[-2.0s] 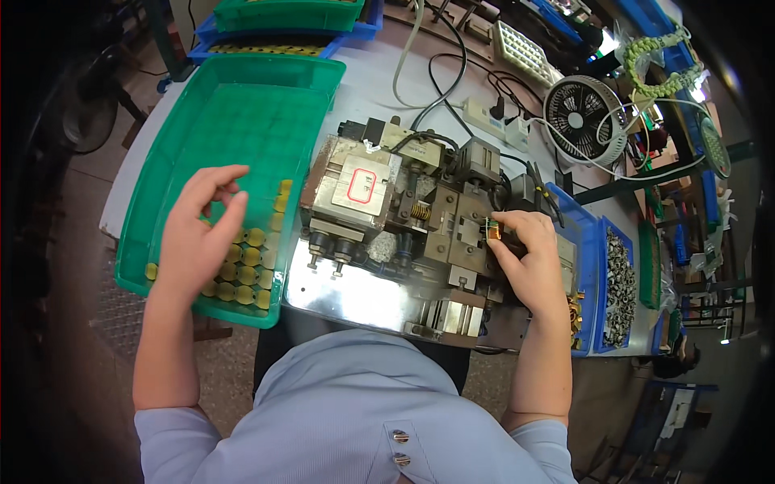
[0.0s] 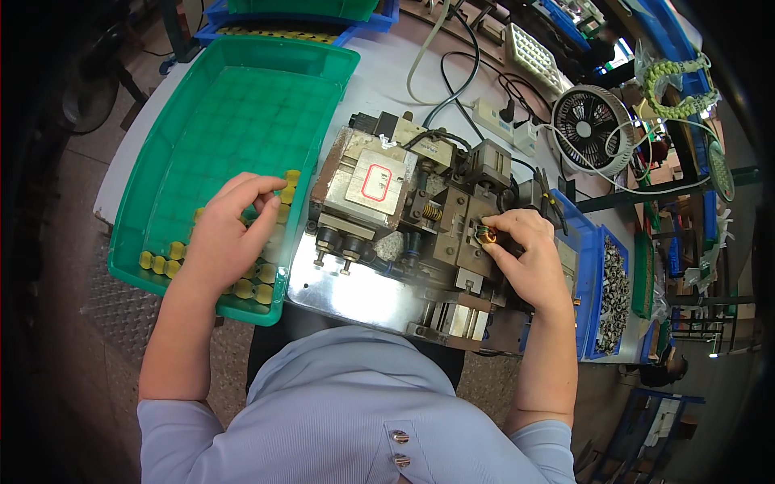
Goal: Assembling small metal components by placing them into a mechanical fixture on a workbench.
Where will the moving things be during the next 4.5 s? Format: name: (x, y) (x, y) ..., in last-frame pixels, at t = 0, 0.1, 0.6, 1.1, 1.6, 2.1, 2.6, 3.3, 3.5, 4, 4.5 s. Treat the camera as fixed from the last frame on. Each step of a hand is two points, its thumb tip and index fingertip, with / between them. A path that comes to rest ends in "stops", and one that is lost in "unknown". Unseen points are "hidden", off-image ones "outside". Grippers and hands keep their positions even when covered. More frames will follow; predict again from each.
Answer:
round gold metal component: hidden (486, 234) (513, 233) (474, 305) (469, 314) (471, 311) (506, 239) (497, 235) (488, 237) stops
left hand: (269, 206)/(281, 189) (270, 206)/(281, 189) (314, 229)/(320, 209) (442, 297)/(456, 285) (441, 298)/(460, 285) (435, 299)/(451, 285) (360, 236)/(363, 200) (263, 199)/(269, 174) (266, 202)/(271, 178) (265, 205)/(272, 182) (405, 194)/(439, 179)

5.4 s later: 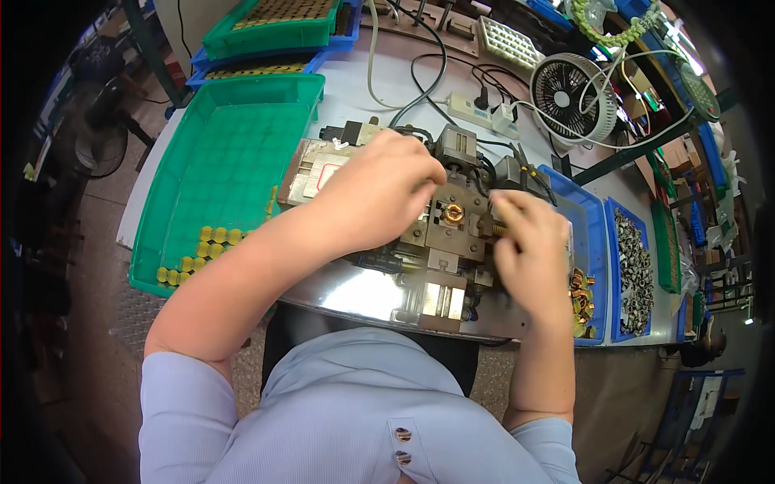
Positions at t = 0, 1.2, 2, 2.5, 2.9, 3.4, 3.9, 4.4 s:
round gold metal component: (453, 214) (457, 219) (228, 151) (191, 223) (190, 227) (191, 244) (189, 249) (187, 250)
round gold metal component: hidden (581, 267) (603, 268) (613, 262) (622, 263) (624, 252) (596, 225) (482, 212)
left hand: (428, 189)/(435, 178) (437, 218)/(442, 210) (230, 171)/(235, 151) (187, 227)/(192, 206) (193, 235)/(195, 227) (195, 252)/(198, 245) (190, 249)/(193, 243) (182, 247)/(184, 239)
right hand: (510, 238)/(493, 205) (572, 268)/(581, 267) (593, 260)/(603, 257) (620, 263)/(616, 257) (635, 264)/(626, 256) (634, 252)/(627, 238) (595, 233)/(598, 212) (485, 229)/(488, 202)

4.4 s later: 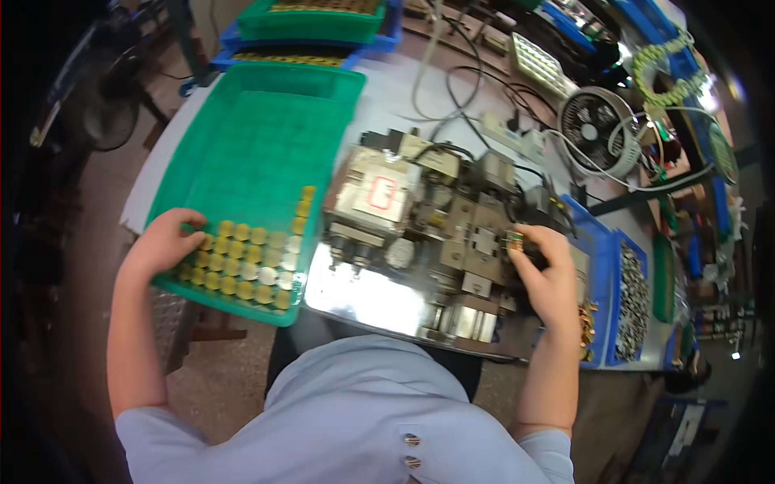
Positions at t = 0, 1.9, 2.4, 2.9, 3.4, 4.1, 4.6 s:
round gold metal component: (515, 240) (487, 240) (491, 238) (488, 242) stops
left hand: (199, 238)/(200, 228) (301, 207)/(309, 189) (409, 210)/(428, 194) (482, 245)/(488, 234) (482, 243)/(490, 233) (477, 243)/(485, 235) (475, 242)/(483, 236)
right hand: (516, 256)/(521, 232) (504, 257)/(494, 235) (506, 261)/(490, 235) (617, 302)/(618, 289) (574, 281)/(578, 272) (593, 276)/(598, 272) (599, 279)/(603, 275)

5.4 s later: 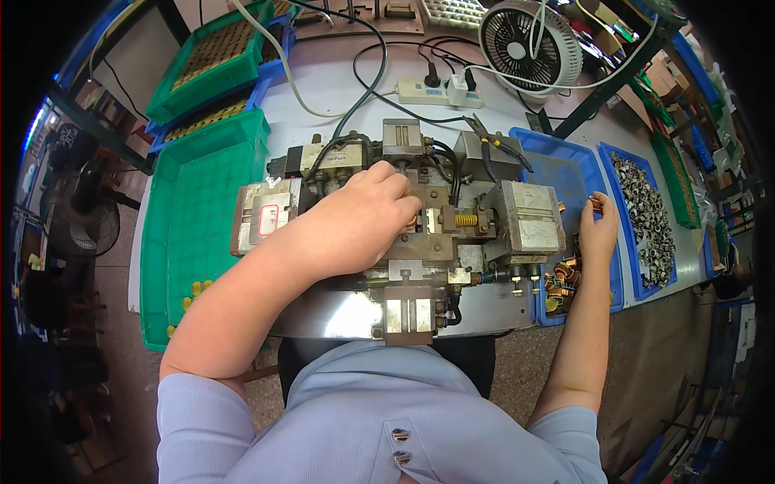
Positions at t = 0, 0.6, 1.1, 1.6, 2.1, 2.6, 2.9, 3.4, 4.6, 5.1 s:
round gold metal component: (413, 220) (244, 196) (183, 270) (188, 276) (193, 286) (190, 287) stops
round gold metal component: (597, 204) (604, 206) (636, 211) (625, 199) (598, 177) (459, 198) (439, 204) (425, 211) (418, 216) (416, 215)
left hand: (401, 221)/(407, 209) (250, 205)/(265, 177) (183, 282)/(182, 264) (188, 284)/(190, 272) (192, 292)/(196, 282) (181, 286)/(181, 272) (200, 260)/(196, 238) (217, 265)/(213, 244) (224, 267)/(222, 248) (221, 256)/(220, 233)
right hand: (591, 207)/(594, 198) (600, 208)/(607, 195) (627, 198)/(630, 196) (636, 204)/(636, 189) (598, 186)/(604, 165) (464, 216)/(459, 186) (448, 218)/(440, 192) (440, 224)/(424, 199) (430, 224)/(410, 203) (442, 236)/(413, 212)

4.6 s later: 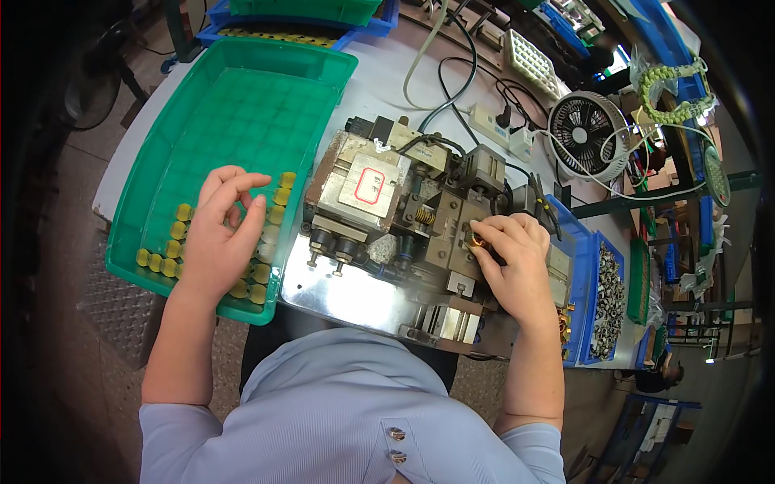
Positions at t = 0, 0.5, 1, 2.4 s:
round gold metal component: (477, 240) (473, 238) (471, 238) (165, 210)
left hand: (259, 207)/(267, 184) (283, 196)/(297, 170) (458, 239)/(469, 227) (160, 215)/(166, 203)
right hand: (483, 250)/(477, 227) (487, 264)/(474, 234) (576, 280)/(580, 256) (564, 291)/(574, 288)

